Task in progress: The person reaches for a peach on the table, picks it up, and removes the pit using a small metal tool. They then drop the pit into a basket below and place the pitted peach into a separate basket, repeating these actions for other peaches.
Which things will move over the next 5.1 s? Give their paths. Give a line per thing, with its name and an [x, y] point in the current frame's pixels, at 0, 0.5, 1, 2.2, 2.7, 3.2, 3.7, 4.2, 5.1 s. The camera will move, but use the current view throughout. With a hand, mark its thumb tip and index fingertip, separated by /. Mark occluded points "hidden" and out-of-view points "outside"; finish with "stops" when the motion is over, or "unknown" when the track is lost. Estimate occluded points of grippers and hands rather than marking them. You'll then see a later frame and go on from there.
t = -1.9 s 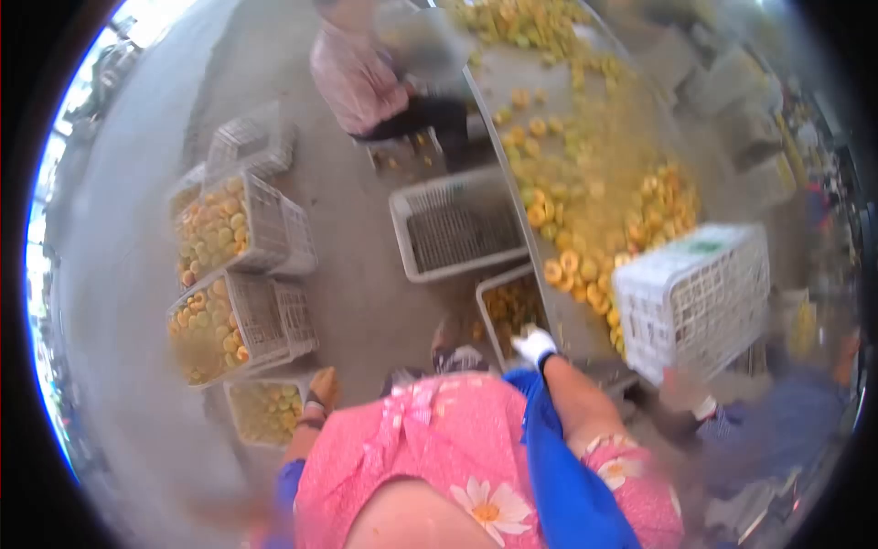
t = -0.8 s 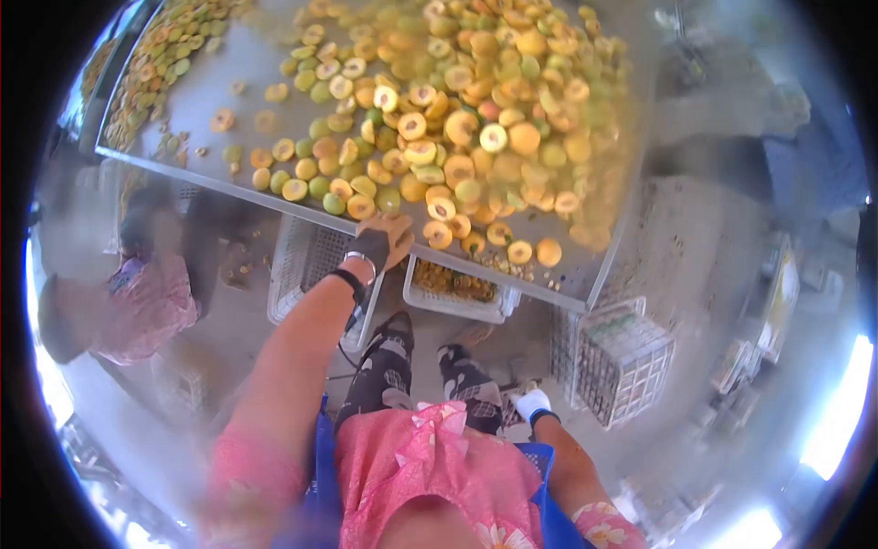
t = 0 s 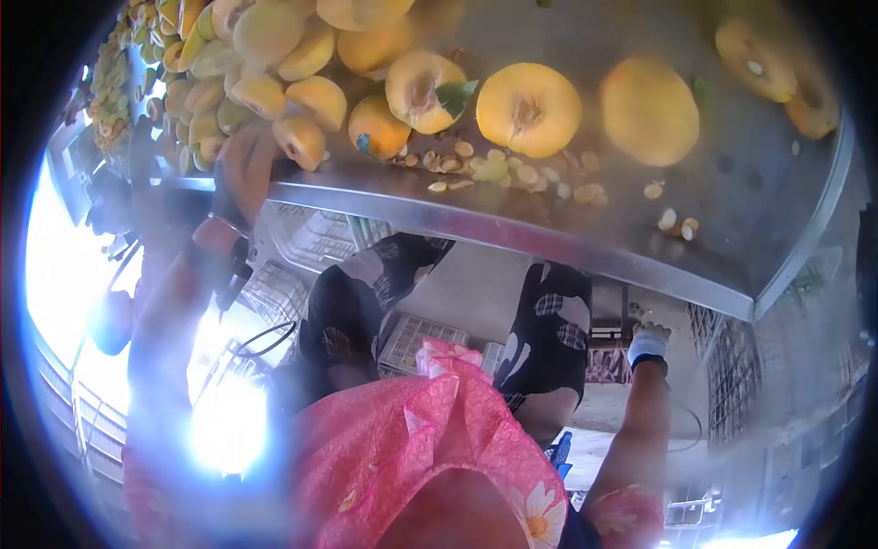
small folding stool: [605, 351] [556, 316] [504, 280] hidden hidden hidden hidden hidden hidden
left hand: [265, 146]/[269, 132] [265, 147]/[267, 131] [264, 151]/[263, 130] [248, 149]/[261, 138] [242, 150]/[252, 141] [242, 161]/[257, 148] [240, 153]/[254, 144] [238, 150]/[246, 134] unknown
right hand: [636, 339]/[639, 331] [591, 370]/[594, 359] [622, 380]/[626, 369] [527, 195]/[535, 179] [502, 89]/[503, 69] [428, 354]/[441, 321] unknown

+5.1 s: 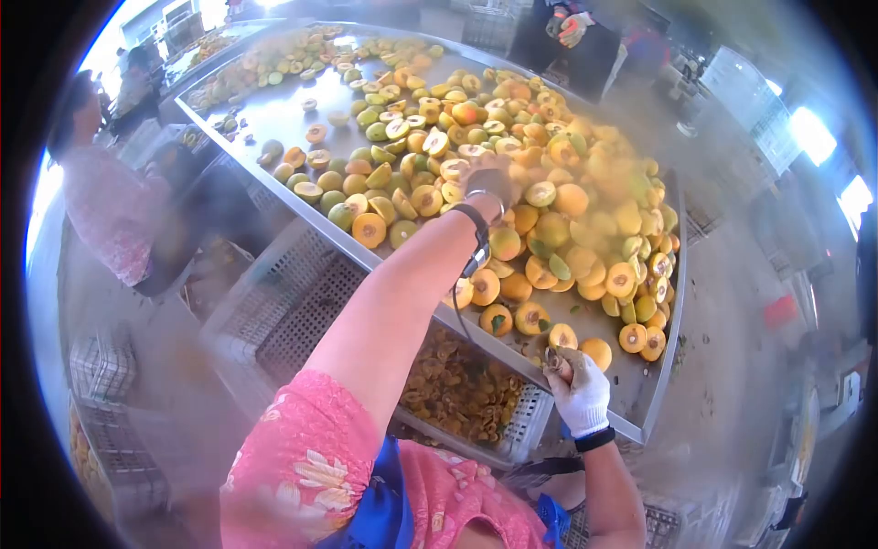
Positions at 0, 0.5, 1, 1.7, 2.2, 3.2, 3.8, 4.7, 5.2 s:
small metal pitting tool: [553, 361] [573, 362] [483, 408] [467, 414] [453, 430] [477, 450] [480, 414] [494, 387] [507, 388]
yellow peach half: hidden [496, 204] [435, 354] [458, 397] [454, 420] [503, 432] [332, 274] hidden hidden
yellow peach half: hidden hidden hidden hidden hidden hidden hidden [477, 334] [501, 388]
left hand: [513, 183]/[503, 166] [501, 198]/[495, 186] [411, 337]/[442, 328] [428, 372]/[465, 369] [439, 386]/[475, 402] [512, 404]/[531, 407] [323, 253]/[325, 236] [463, 318]/[480, 315] [511, 394]/[514, 369]
right hand: [550, 370]/[563, 356] [557, 365]/[575, 351] [482, 429]/[488, 414] [461, 437]/[473, 427] [445, 454]/[461, 436] [478, 452]/[464, 458] [489, 427]/[473, 435] [488, 408]/[492, 397] [499, 413]/[501, 394]

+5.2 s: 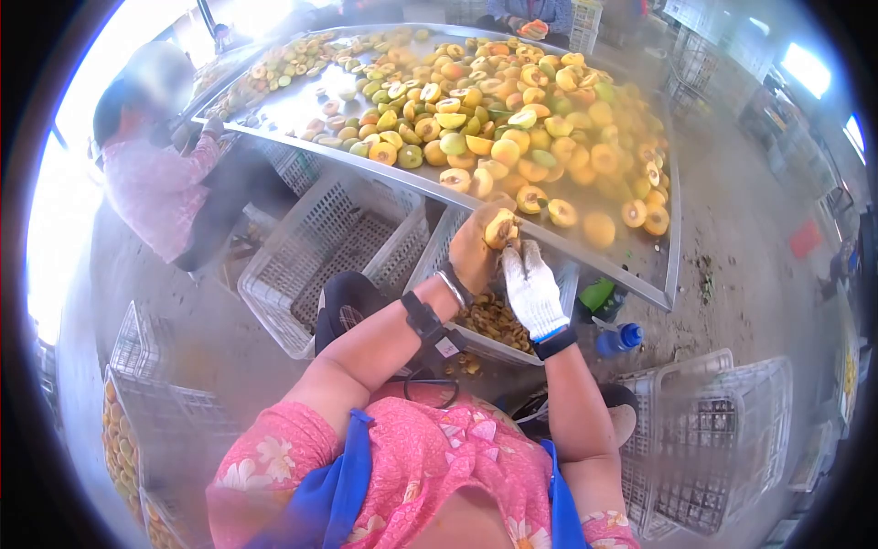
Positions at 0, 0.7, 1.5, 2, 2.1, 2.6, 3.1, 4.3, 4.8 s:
small metal pitting tool: [512, 242] [502, 251] [469, 271] [483, 247] [483, 246] [502, 231] [506, 240] [478, 261] [502, 252]
yellow peach half: [501, 228] [503, 226] [469, 232] hidden hidden hidden hidden [356, 269] [356, 269]
yellow peach half: hidden hidden hidden [463, 186] [467, 188] [475, 182] [497, 228] [490, 244] hidden
left hand: [512, 235]/[507, 205] [490, 209]/[504, 214] [434, 187]/[464, 206] [450, 184]/[449, 179] [462, 190]/[453, 179] [467, 168]/[475, 160] [483, 201]/[507, 200] [478, 203]/[501, 225] [403, 149]/[399, 134]
right hand: [510, 268]/[509, 251] [491, 265]/[492, 263] [485, 268]/[464, 289] [496, 249]/[475, 264] [498, 249]/[476, 264] [502, 243]/[496, 249] [502, 256]/[508, 244] [488, 263]/[471, 277] [516, 255]/[491, 267]

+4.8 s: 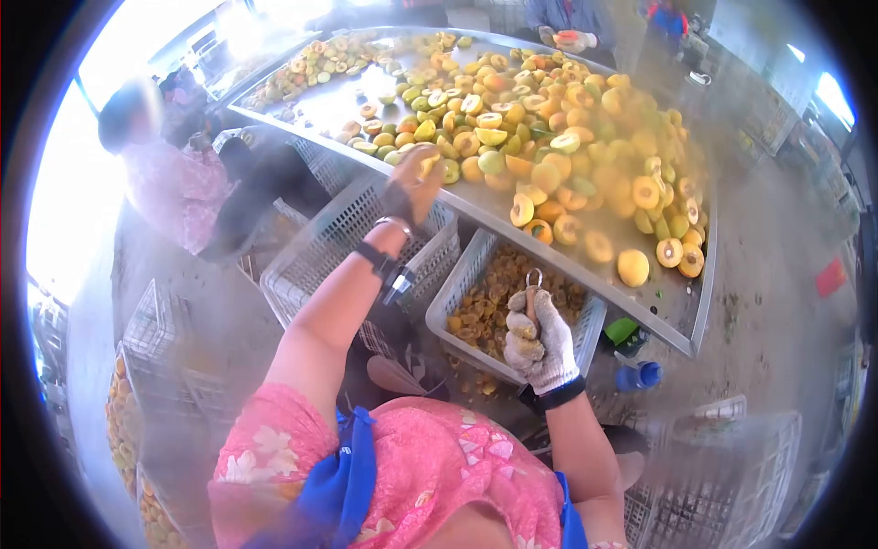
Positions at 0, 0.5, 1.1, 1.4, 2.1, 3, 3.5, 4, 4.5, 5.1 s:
small metal pitting tool: [532, 288] [533, 270] [535, 266] [539, 268] [519, 292] [506, 291] hidden hidden hidden hidden
greenish peach half: hidden hidden [524, 241] [531, 251] [522, 273] [528, 269] [321, 279] [336, 330] stops
left hand: [439, 166]/[436, 150] [504, 183]/[498, 160] [545, 258]/[541, 230] [530, 238]/[546, 236] [534, 240]/[535, 283] [501, 231]/[524, 265] [237, 224]/[235, 216] [287, 283]/[288, 276] unknown
right hand: [547, 292]/[519, 303] [541, 278]/[517, 291] [532, 284]/[532, 275] [532, 292]/[537, 282] [514, 302]/[503, 300] [514, 290]/[497, 302] [513, 284]/[501, 300] [491, 277]/[477, 297] [488, 280]/[482, 301] [479, 282]/[471, 296]

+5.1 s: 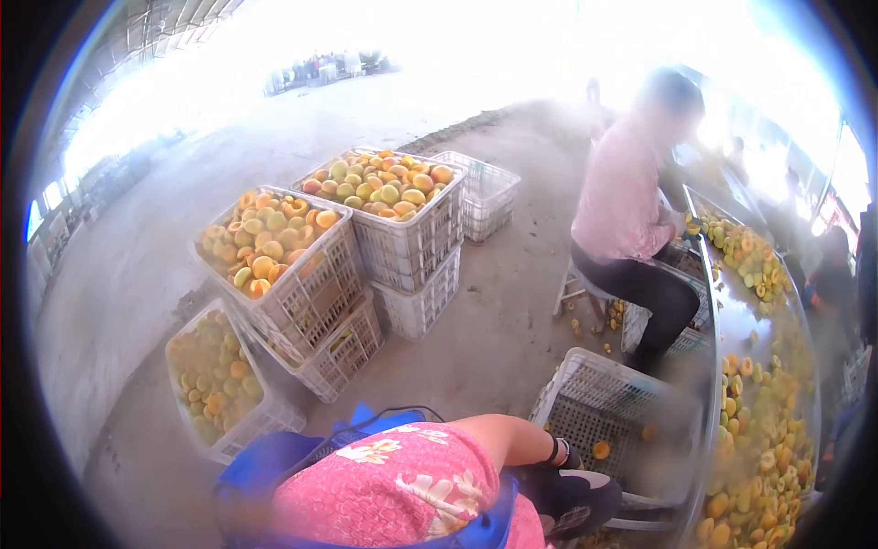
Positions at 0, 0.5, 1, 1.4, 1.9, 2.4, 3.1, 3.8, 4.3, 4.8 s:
yellow peach half: hidden hidden hidden hidden hidden [711, 502] outside outside outside outside

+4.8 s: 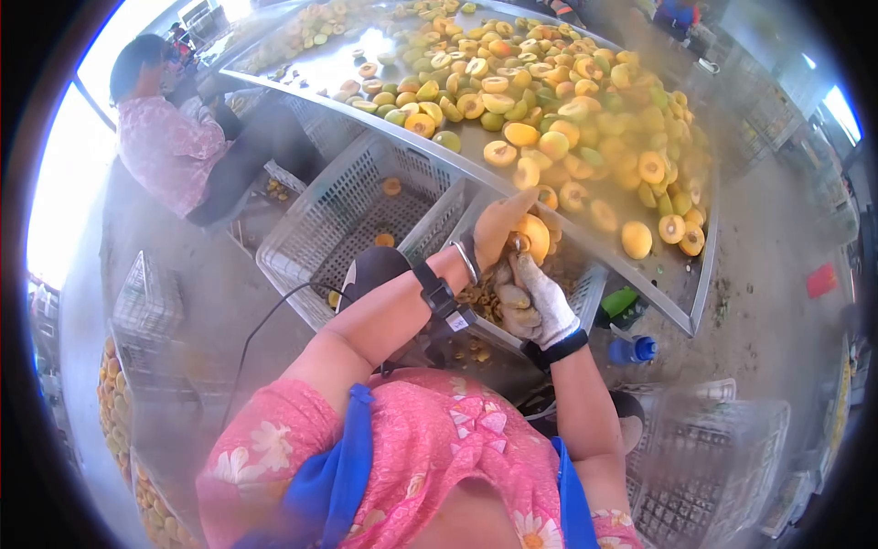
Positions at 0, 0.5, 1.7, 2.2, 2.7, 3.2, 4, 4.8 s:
small metal pitting tool: [519, 253] [513, 266] [613, 297] [534, 248] [519, 257] [513, 267] [537, 245] [549, 241]
yellow peach half: [531, 237] [453, 178] [365, 218] stops
yellow peach half: [499, 152] [499, 152] [505, 169] [508, 232] [517, 240] [526, 250] hidden hidden
yellow peach half: [527, 173] [527, 173] [527, 173] [527, 173] [527, 173] [527, 173] [533, 174] [542, 209]
left hand: [532, 192]/[552, 224] [418, 150]/[447, 147] [499, 161]/[509, 150] [501, 208]/[528, 207] [508, 198]/[534, 215] [532, 202]/[546, 247] [541, 169]/[517, 143] [533, 190]/[550, 187]
right hand: [525, 253]/[504, 273] [533, 263]/[502, 283] [631, 272]/[602, 278] [519, 268]/[528, 251] [510, 275]/[516, 260] [527, 267]/[504, 283] [554, 249]/[525, 257] [544, 253]/[542, 244]

